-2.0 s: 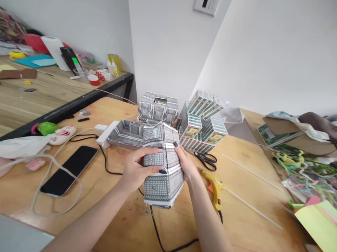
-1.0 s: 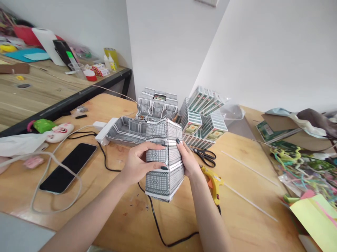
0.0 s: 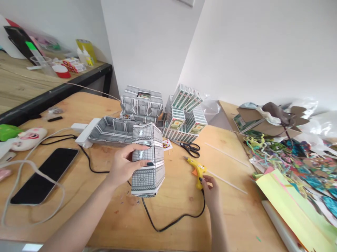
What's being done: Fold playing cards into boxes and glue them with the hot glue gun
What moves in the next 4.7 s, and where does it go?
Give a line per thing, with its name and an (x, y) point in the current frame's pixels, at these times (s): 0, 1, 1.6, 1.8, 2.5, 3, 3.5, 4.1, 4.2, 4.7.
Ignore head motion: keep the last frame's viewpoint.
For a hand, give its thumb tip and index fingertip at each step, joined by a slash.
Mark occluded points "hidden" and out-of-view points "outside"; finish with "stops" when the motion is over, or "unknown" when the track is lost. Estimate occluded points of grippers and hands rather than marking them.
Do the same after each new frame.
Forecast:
gray patterned playing-card box: (147, 160) (148, 168) (154, 163) (154, 165) (155, 161) (160, 156) stops
left hand: (151, 160)/(147, 150) (153, 168)/(152, 157) (157, 163)/(157, 155) (159, 166)/(157, 157) (155, 160)/(154, 148) (158, 179)/(160, 160) (152, 179)/(158, 160) (136, 175)/(148, 157) (135, 175)/(147, 158) (139, 176)/(149, 159)
right hand: (202, 178)/(202, 177) (160, 160)/(154, 158) (166, 159)/(162, 154) (166, 159)/(162, 153) (168, 158)/(158, 157) (170, 155)/(159, 155) (168, 155)/(160, 155) (171, 155)/(164, 151) stops

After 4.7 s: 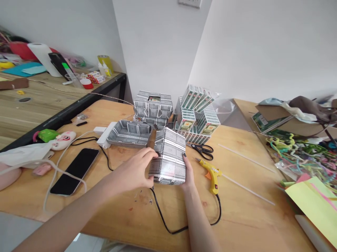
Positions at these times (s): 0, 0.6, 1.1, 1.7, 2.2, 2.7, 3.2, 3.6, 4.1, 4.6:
left hand: (151, 175)/(159, 159) (150, 177)/(158, 160) (151, 177)/(158, 161) (153, 178)/(160, 161) (153, 178)/(160, 162) (151, 177)/(160, 162) (150, 178)/(158, 165) (149, 178)/(157, 164) (151, 177)/(157, 165) (153, 180)/(158, 168)

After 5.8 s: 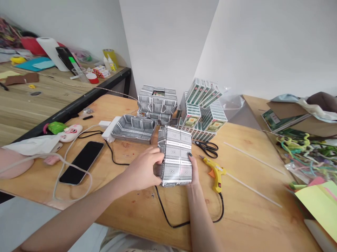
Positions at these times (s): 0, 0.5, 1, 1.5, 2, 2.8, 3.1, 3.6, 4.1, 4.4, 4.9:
left hand: (157, 176)/(157, 168) (156, 174)/(159, 166) (161, 179)/(157, 171) (159, 177)/(165, 161) (164, 178)/(172, 166) (167, 175)/(171, 163) (170, 175)/(174, 166) (159, 172)/(165, 161) (160, 169)/(165, 162) (160, 169)/(166, 165) (150, 173)/(151, 169)

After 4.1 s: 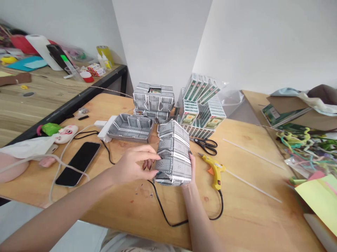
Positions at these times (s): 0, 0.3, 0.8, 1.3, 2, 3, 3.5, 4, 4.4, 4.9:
gray patterned playing-card box: (173, 153) (173, 153) (170, 155) (170, 155) (171, 155) (173, 152) (174, 154) (167, 153) stops
left hand: (156, 169)/(162, 162) (156, 169)/(162, 165) (147, 174)/(147, 170) (145, 171)/(145, 172) (147, 172)/(147, 174) (157, 173)/(161, 157) (166, 179)/(164, 165) (160, 177)/(162, 166) (160, 173)/(163, 153) (163, 178)/(170, 176)

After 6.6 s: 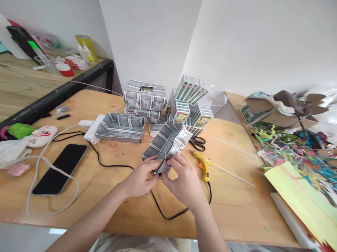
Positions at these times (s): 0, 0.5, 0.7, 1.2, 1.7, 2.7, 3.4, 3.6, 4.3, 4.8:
gray patterned playing-card box: (167, 147) (165, 148) (163, 146) (164, 147) (163, 144) (164, 145) (159, 144) (162, 146) (165, 151) (166, 151)
left hand: (159, 175)/(172, 169) (158, 178)/(166, 178) (157, 174)/(168, 169) (157, 174)/(167, 170) (158, 170)/(166, 157) (158, 168)/(166, 159) (159, 166)/(167, 155) (165, 169)/(174, 159) (151, 176)/(146, 167) (149, 165)/(141, 155)
right hand: (168, 172)/(165, 173) (166, 175)/(164, 178) (165, 170)/(162, 167) (165, 172)/(163, 173) (166, 167)/(164, 159) (168, 169)/(166, 160) (170, 164)/(175, 148) (166, 199)/(168, 185) unknown

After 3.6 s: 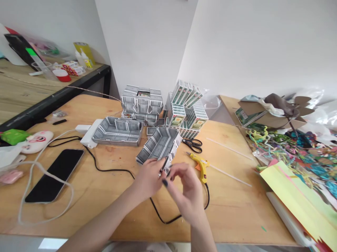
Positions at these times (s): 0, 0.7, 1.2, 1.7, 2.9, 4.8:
gray patterned playing-card box: (160, 148) (162, 154) (163, 153) (168, 153) (156, 162) (157, 156)
left hand: (162, 172)/(171, 162) (149, 179)/(143, 170) (147, 168)/(139, 158) (148, 166)/(148, 156) (134, 152)/(134, 146) (138, 161)/(138, 147)

